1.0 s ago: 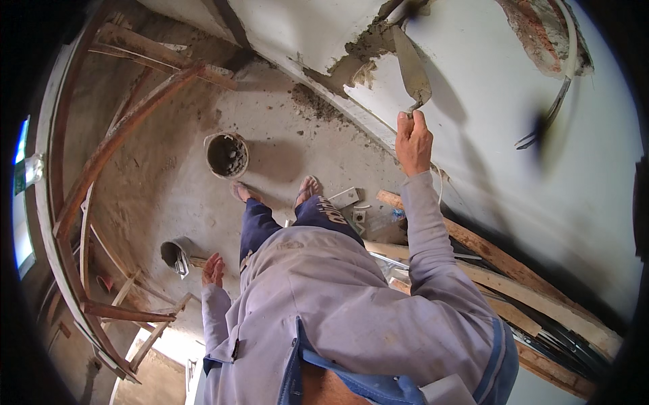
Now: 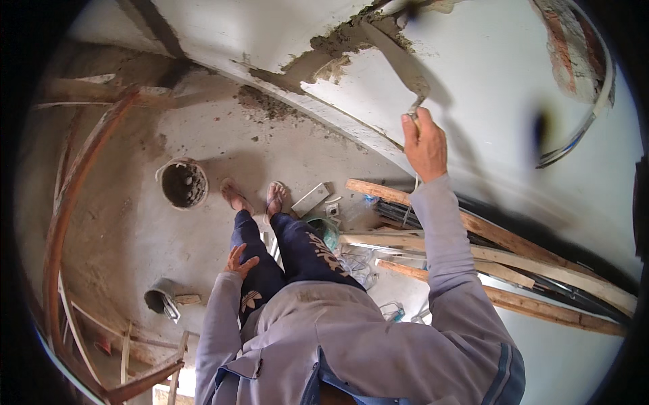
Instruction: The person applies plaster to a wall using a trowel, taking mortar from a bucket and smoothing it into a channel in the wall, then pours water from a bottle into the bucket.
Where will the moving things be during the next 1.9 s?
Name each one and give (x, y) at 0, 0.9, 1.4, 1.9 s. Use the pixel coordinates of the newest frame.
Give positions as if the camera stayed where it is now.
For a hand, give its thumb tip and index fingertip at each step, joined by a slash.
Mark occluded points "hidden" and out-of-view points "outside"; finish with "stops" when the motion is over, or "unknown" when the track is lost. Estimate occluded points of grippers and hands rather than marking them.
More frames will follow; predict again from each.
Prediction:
metal trowel with wooden handle: (405, 69) (392, 78) (397, 77) (392, 103)
left hand: (253, 264)/(240, 245) (258, 247)/(247, 234) stops
right hand: (403, 118)/(411, 118) (383, 135)/(382, 134) (383, 132)/(391, 127) (381, 152)/(385, 152)

